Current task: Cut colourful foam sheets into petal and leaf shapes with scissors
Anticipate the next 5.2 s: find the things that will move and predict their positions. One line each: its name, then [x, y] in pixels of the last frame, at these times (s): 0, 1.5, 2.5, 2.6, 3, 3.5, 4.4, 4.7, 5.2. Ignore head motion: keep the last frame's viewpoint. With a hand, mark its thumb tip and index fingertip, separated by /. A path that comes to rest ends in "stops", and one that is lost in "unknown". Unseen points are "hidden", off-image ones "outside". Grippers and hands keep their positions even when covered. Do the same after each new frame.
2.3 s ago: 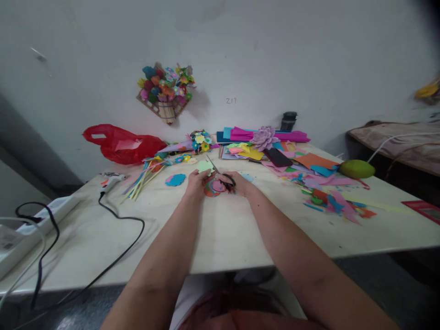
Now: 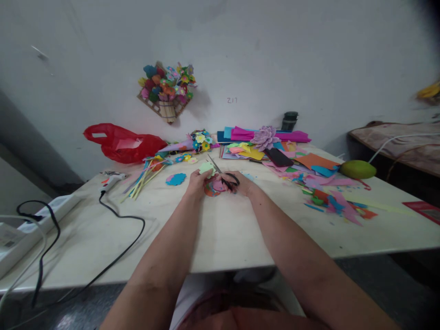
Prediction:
black-handled scissors: [223, 174] [222, 174] [222, 174] [222, 174] [222, 174] [223, 174] [223, 174] [223, 172] [228, 167]
light green foam piece: [207, 169] [208, 169] [205, 167] [205, 167] [206, 168] [209, 170] [210, 170] [210, 167] [217, 169]
right hand: [220, 175]/[218, 181] [219, 176]/[221, 182] [219, 177]/[223, 184] [219, 177]/[221, 183] [220, 176]/[218, 181] [220, 175]/[219, 181] [221, 175]/[219, 181] [221, 174]/[220, 179] [222, 173]/[223, 170]

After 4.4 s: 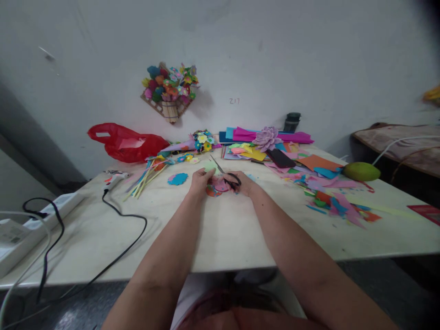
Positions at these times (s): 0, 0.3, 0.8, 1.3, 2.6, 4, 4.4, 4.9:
black-handled scissors: [225, 174] [225, 172] [230, 168] [234, 165] [224, 173] [223, 176] stops
light green foam piece: [212, 170] [212, 167] [218, 169] [223, 170] [210, 167] stops
left hand: [217, 169]/[213, 174] [218, 170]/[214, 173] [215, 176]/[215, 165] [218, 175]/[219, 165] [214, 167]/[209, 167] stops
right hand: [223, 175]/[221, 181] [223, 174]/[222, 179] [224, 173]/[224, 170] [226, 172]/[229, 165] [221, 174]/[220, 179] [219, 178]/[223, 184] stops

